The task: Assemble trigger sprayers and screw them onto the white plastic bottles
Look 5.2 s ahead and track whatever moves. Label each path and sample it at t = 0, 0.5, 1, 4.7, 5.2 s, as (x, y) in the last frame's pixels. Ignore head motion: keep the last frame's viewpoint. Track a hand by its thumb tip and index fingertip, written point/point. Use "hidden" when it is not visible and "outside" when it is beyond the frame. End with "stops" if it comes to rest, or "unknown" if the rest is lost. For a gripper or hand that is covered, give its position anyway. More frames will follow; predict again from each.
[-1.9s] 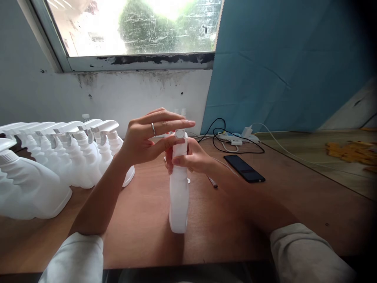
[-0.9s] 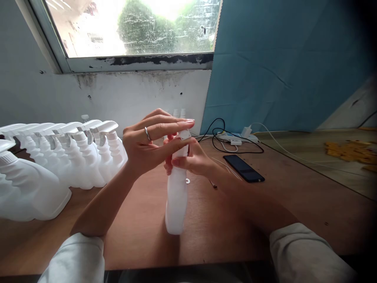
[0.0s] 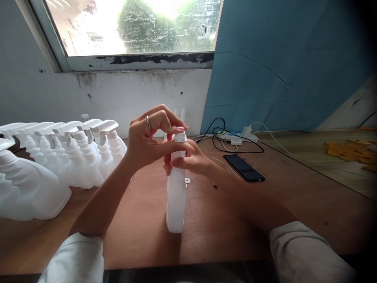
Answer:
white plastic bottle: (176, 197) (175, 197) (175, 194) (49, 192) (49, 192)
white trigger sprayer head: (180, 135) (180, 136) (181, 138) (24, 147) (24, 147)
left hand: (197, 152)/(185, 134) (198, 154)/(180, 140) (196, 156)/(183, 139) unknown
right hand: (169, 164)/(168, 159) (172, 168)/(169, 162) (169, 166)/(169, 161) (189, 182)/(186, 182) (183, 182)/(184, 185)

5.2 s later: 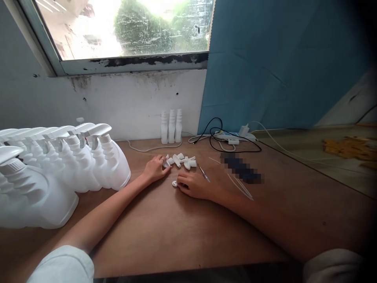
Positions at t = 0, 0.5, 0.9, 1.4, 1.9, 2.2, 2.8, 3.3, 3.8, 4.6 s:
white trigger sprayer head: (168, 162) (171, 173) (172, 177) (171, 180) (169, 182) (170, 183) (169, 182) (170, 178) (165, 168) (167, 170)
thin translucent dip tube: hidden hidden hidden hidden hidden hidden hidden hidden (240, 187) (213, 150)
small white ring washer: (175, 184) (175, 171) (171, 173) hidden hidden hidden hidden hidden hidden hidden
left hand: (170, 166)/(168, 160) (171, 179)/(169, 171) (172, 180)/(174, 172) (172, 177)/(174, 176) (175, 175)/(170, 176) (175, 177)/(170, 176) (174, 175)/(169, 177) (177, 182)/(177, 177) (172, 173)/(167, 165) (173, 175)/(173, 170)
right hand: (179, 184)/(181, 186) (180, 173)/(178, 173) (179, 180)/(170, 173) (177, 181)/(172, 177) (174, 183)/(169, 180) (175, 183)/(169, 181) (175, 182)/(170, 181) (179, 178)/(174, 172) (205, 161)/(207, 165) (211, 147)/(214, 148)

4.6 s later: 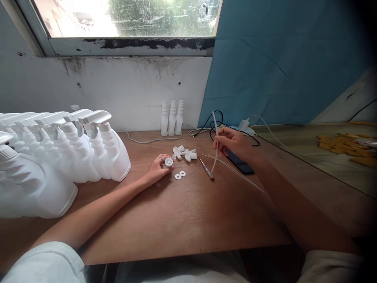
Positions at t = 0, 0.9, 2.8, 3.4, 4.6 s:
white plastic bottle: (164, 120) (164, 120) (164, 120) (164, 120) (168, 144)
white trigger sprayer head: (168, 163) (171, 167) (169, 165) (203, 177) (354, 53)
thin translucent dip tube: (217, 143) (210, 140) (162, 134) (189, 130) (246, 102)
left hand: (175, 167)/(174, 162) (175, 172)/(178, 167) (178, 167)/(176, 165) (163, 139)/(162, 134) (159, 160)/(159, 152)
right hand: (215, 140)/(218, 141) (184, 160)/(184, 159) (165, 158)/(163, 163) (195, 158)/(193, 151) (302, 65)/(271, 93)

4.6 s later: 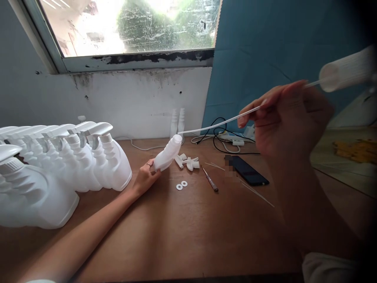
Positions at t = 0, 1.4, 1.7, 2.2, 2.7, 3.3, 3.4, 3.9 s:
white plastic bottle: (167, 154) (170, 160) (169, 160) (166, 162) (164, 165) stops
white trigger sprayer head: (350, 69) (179, 121) (173, 124) (164, 123) stops
left hand: (159, 169)/(159, 161) (159, 168)/(164, 161) (167, 130)/(163, 118) (163, 123)/(164, 118) (163, 123)/(163, 120) (164, 125)/(164, 121) stops
right hand: (296, 80)/(267, 107) (171, 134)/(170, 129) (164, 135)/(165, 130) (168, 132)/(163, 132) (163, 135)/(165, 131) (163, 134)/(165, 130) (164, 134)/(164, 129) (163, 136)/(164, 127)

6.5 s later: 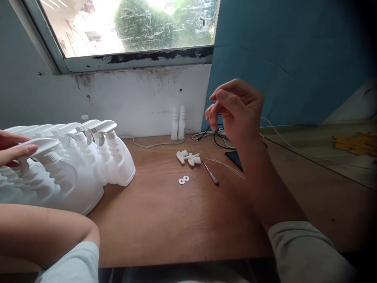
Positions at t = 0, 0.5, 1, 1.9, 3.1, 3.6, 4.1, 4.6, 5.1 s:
white trigger sprayer head: (181, 156) (181, 156) (181, 156) (179, 161) (182, 187) (181, 188) stops
thin translucent dip tube: (227, 166) (227, 166) (227, 166) (227, 166) (227, 166) (227, 166) (227, 166) (230, 171) (215, 153)
small white ring washer: (181, 182) (181, 182) (181, 182) (189, 178) (183, 178) hidden hidden hidden hidden
right hand: (216, 91)/(215, 101) (216, 93)/(213, 104) (186, 140)/(187, 144) (189, 177)/(188, 179) (186, 184)/(184, 181) (189, 182)/(183, 181) unknown

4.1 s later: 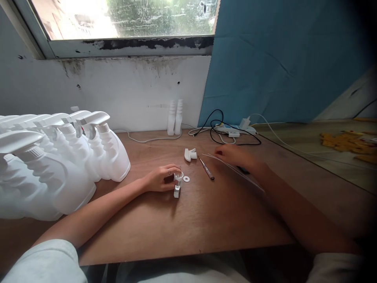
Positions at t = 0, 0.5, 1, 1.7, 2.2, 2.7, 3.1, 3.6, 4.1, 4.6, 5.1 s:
white plastic bottle: (171, 119) (171, 119) (171, 119) (171, 119) (171, 119) (171, 119) (171, 119) (171, 119) (172, 116) (167, 134) (174, 140)
white trigger sprayer head: (178, 184) (179, 184) (180, 184) (180, 184) (180, 185) (180, 186) (180, 186) (185, 182) (216, 178) (274, 174) (258, 167)
thin translucent dip tube: (231, 167) (231, 167) (217, 147) (229, 153) (212, 148) (193, 143) (179, 139) (196, 133) (199, 136) (223, 122) (213, 140)
left hand: (178, 184)/(183, 177) (177, 185)/(182, 170) (179, 185)/(183, 178) (179, 185)/(183, 178) (180, 185)/(186, 177) (180, 185)/(185, 177) (179, 184)/(185, 178) (170, 157)/(174, 162) (175, 129)/(168, 123) (160, 145)/(159, 137) (161, 148)/(163, 138)

